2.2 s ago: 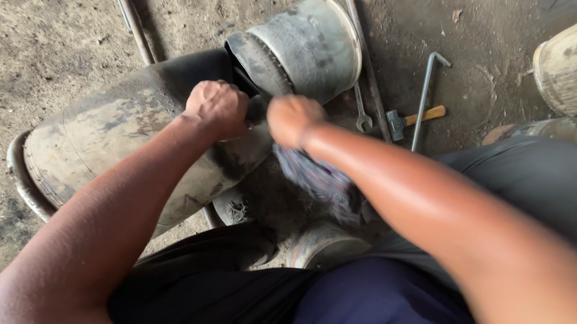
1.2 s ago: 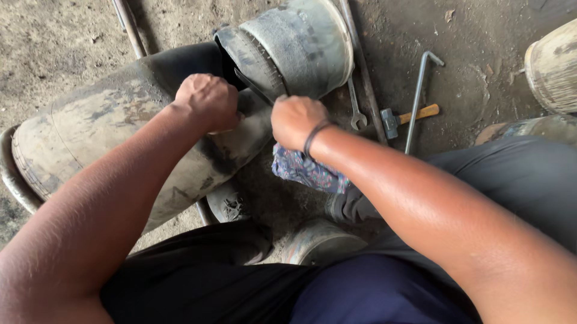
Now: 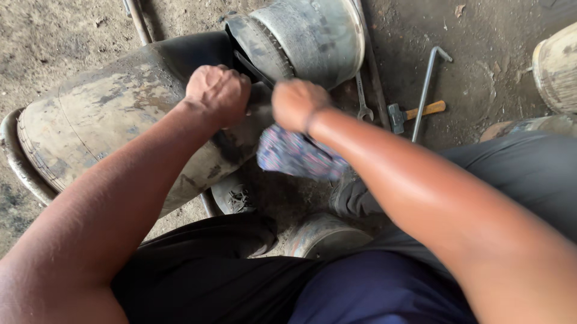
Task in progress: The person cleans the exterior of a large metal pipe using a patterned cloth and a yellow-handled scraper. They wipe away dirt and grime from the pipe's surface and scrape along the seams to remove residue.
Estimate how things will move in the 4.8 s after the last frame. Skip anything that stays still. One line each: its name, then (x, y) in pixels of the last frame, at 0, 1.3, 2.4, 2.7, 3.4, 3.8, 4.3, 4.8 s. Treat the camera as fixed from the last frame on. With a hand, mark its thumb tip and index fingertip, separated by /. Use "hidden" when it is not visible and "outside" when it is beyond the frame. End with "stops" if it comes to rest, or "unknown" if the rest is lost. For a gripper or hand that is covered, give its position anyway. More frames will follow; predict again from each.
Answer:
long flat metal blade: (256, 72) (287, 98) (280, 99) (249, 65) (248, 66) (267, 90) (277, 99) (284, 107)
blue patterned cloth: (298, 155) (335, 179) (320, 175) (305, 161) (293, 155) (328, 185) (328, 180) (328, 185)
left hand: (243, 106)/(233, 94) (245, 108)/(231, 106) (248, 106)/(228, 94) (238, 102)/(229, 96) (239, 99)/(227, 95) (237, 105)/(227, 104) stops
right hand: (288, 107)/(288, 108) (316, 129)/(317, 123) (309, 126)/(309, 122) (273, 103)/(272, 96) (280, 107)/(281, 105) (286, 119)/(286, 121) (305, 130)/(306, 128) (311, 135)/(312, 128)

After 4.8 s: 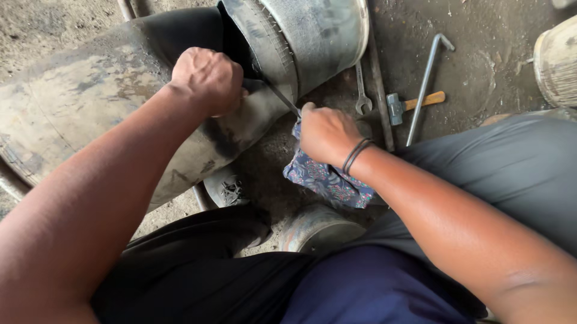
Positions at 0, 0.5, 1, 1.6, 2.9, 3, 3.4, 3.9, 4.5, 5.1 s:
long flat metal blade: (282, 96) (279, 94) (255, 69) (244, 57) (270, 95) (284, 110) (242, 62) (238, 60) (236, 60) (231, 66)
blue patterned cloth: (325, 178) (313, 168) (296, 157) (288, 148) (306, 165) (326, 182) (283, 144) (289, 144) stops
left hand: (239, 89)/(220, 91) (228, 83)/(219, 87) (226, 84)/(219, 87) (230, 84)/(219, 86) (230, 93)/(219, 92) (241, 97)/(224, 97) (237, 128)/(218, 100) (239, 113)/(228, 83) (241, 104)/(230, 70) (241, 99)/(234, 90)
right hand: (309, 126)/(310, 119) (312, 128)/(312, 123) (288, 109)/(289, 109) (273, 99)/(276, 96) (299, 124)/(299, 125) (312, 135)/(313, 132) (267, 103)/(269, 97) (264, 96)/(269, 97) (259, 91)/(269, 84) (261, 87)/(264, 85)

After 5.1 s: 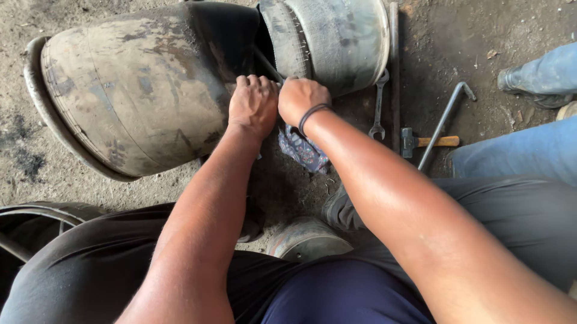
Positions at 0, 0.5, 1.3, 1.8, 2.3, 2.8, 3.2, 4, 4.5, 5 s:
long flat metal blade: (269, 66) (289, 86) (274, 71) (280, 72) (293, 95) (299, 108) (289, 83) (288, 96) (294, 109) (297, 110)
blue patterned cloth: (302, 150) (327, 174) (319, 165) (321, 184) (321, 187) (319, 195) (306, 167) (315, 185) (319, 198) (316, 193)
left hand: (270, 97)/(265, 88) (273, 103)/(270, 95) (272, 99)/(269, 98) (271, 100)/(267, 98) (270, 96)/(266, 96) (271, 96)/(267, 96) (271, 95)/(266, 95) (268, 95)/(262, 98) stops
right hand: (291, 91)/(294, 90) (310, 120)/(313, 118) (299, 109)/(299, 108) (298, 114)/(300, 114) (312, 135)/(313, 130) (318, 144)/(320, 138) (310, 123)/(311, 120) (305, 131)/(307, 128) (316, 149)/(317, 142) (318, 147)/(320, 141)

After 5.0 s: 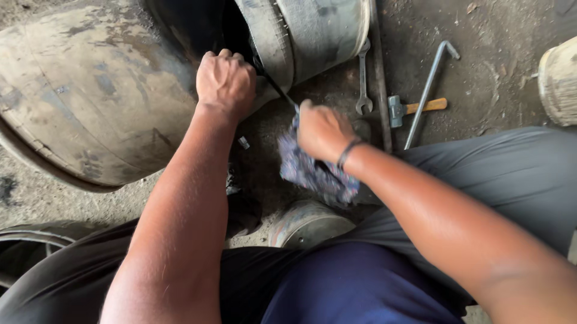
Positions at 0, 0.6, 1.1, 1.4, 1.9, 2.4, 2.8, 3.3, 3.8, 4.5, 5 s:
large dusty rubber and metal pipe: (170, 67) (175, 68) (172, 68) (174, 63) (170, 61) (174, 56) (178, 55) (178, 49) (175, 52) (178, 54) (176, 58)
long flat metal blade: (279, 90) (283, 92) (275, 87) (256, 75) (268, 75) (258, 69) (247, 63) outside (300, 10) (296, 14) (280, 32)
blue patterned cloth: (314, 171) (311, 169) (303, 163) (284, 164) (308, 158) (290, 150) (278, 133) (279, 92) (293, 103) (289, 109) (295, 124)
left hand: (244, 77)/(239, 82) (247, 77)/(242, 81) (240, 79)/(235, 81) (249, 69)/(242, 75) (246, 86)/(222, 52) (233, 84)/(210, 39) (225, 88)/(212, 41) (235, 93)/(231, 55) (233, 85)/(230, 50) (230, 92)/(233, 55) (229, 90)/(225, 64)
right hand: (308, 125)/(309, 118) (305, 121)/(307, 115) (297, 122)/(302, 110) (253, 117)/(259, 113) (284, 103)/(290, 104) (280, 104)/(284, 100) (272, 109)/(274, 97) (294, 35)/(299, 37) (295, 58)/(301, 58) (292, 63)/(298, 61) (288, 83)/(295, 81)

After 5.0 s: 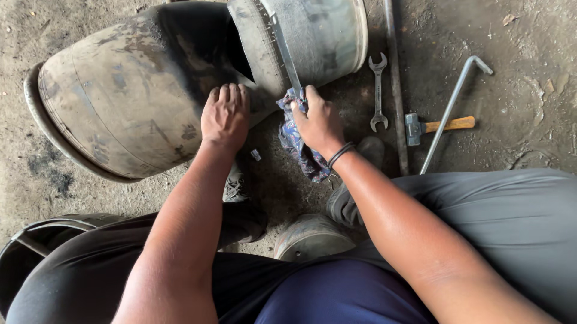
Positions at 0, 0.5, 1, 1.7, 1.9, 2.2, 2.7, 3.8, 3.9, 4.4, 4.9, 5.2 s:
large dusty rubber and metal pipe: (194, 79) (183, 80) (180, 83) (182, 90) (181, 87) (183, 90) (184, 86) (187, 81) (182, 82) (180, 85) stops
long flat metal blade: (286, 54) (261, 86) (243, 68) (243, 70) (267, 95) (241, 65) (242, 59) (243, 59) (246, 61) (238, 62) (240, 61) (271, 103)
blue patterned cloth: (299, 141) (301, 168) (285, 151) (277, 150) (303, 181) (285, 148) (289, 150) (284, 150) (278, 150) (274, 144) (282, 153) (300, 184)
left hand: (241, 107)/(239, 83) (245, 101)/(242, 93) (246, 105)/(242, 97) (246, 101)/(244, 98) (244, 99)/(242, 98) (245, 99)/(243, 95) (245, 96)/(243, 95) (245, 93)/(243, 95) (243, 95)/(240, 96) (238, 100)/(237, 103) (239, 96)/(236, 101) (235, 93)/(233, 102)
right hand: (293, 102)/(302, 100) (288, 119)/(289, 114) (265, 87)/(270, 88) (271, 100)/(273, 99) (296, 131)/(300, 124) (267, 97)/(269, 94) (263, 85)/(266, 87) (266, 82)/(270, 85) (273, 88)/(276, 93) (260, 86)/(266, 84) (256, 85)/(257, 88) (299, 141)/(300, 131)

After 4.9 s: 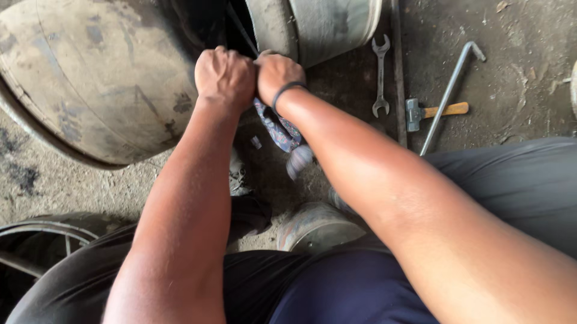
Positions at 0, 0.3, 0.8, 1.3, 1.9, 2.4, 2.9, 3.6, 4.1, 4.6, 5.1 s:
large dusty rubber and metal pipe: (173, 54) (178, 52) (176, 52) (179, 50) (181, 53) (183, 30) (196, 27) (188, 8) (252, 20) (179, 44) (201, 46)
long flat metal blade: (243, 31) (277, 79) (265, 62) (259, 42) (263, 50) (277, 56) (281, 57) (318, 43) (310, 51) (409, 56) (415, 19)
blue patterned cloth: (283, 135) (304, 166) (286, 149) (283, 137) (292, 146) (310, 148) (318, 151) (291, 132) (295, 130) (339, 96) (349, 81)
left hand: (243, 69)/(238, 75) (239, 65)/(235, 76) (233, 58)/(231, 65) (236, 51)/(233, 60) (235, 58)/(231, 61) (237, 55)/(237, 52) (251, 66)/(240, 39) (244, 67)/(234, 35) (285, 17)/(277, 20) (249, 21)/(231, 30) (289, 37)/(269, 43)
right hand: (261, 60)/(259, 64) (305, 121)/(306, 111) (297, 113)/(297, 99) (292, 91)/(292, 87) (291, 94)/(293, 85) (298, 89)/(300, 87) (304, 96)/(306, 94) (304, 83)/(310, 86) (299, 94)/(304, 98) (375, 70)/(382, 75) (373, 50)/(379, 51)

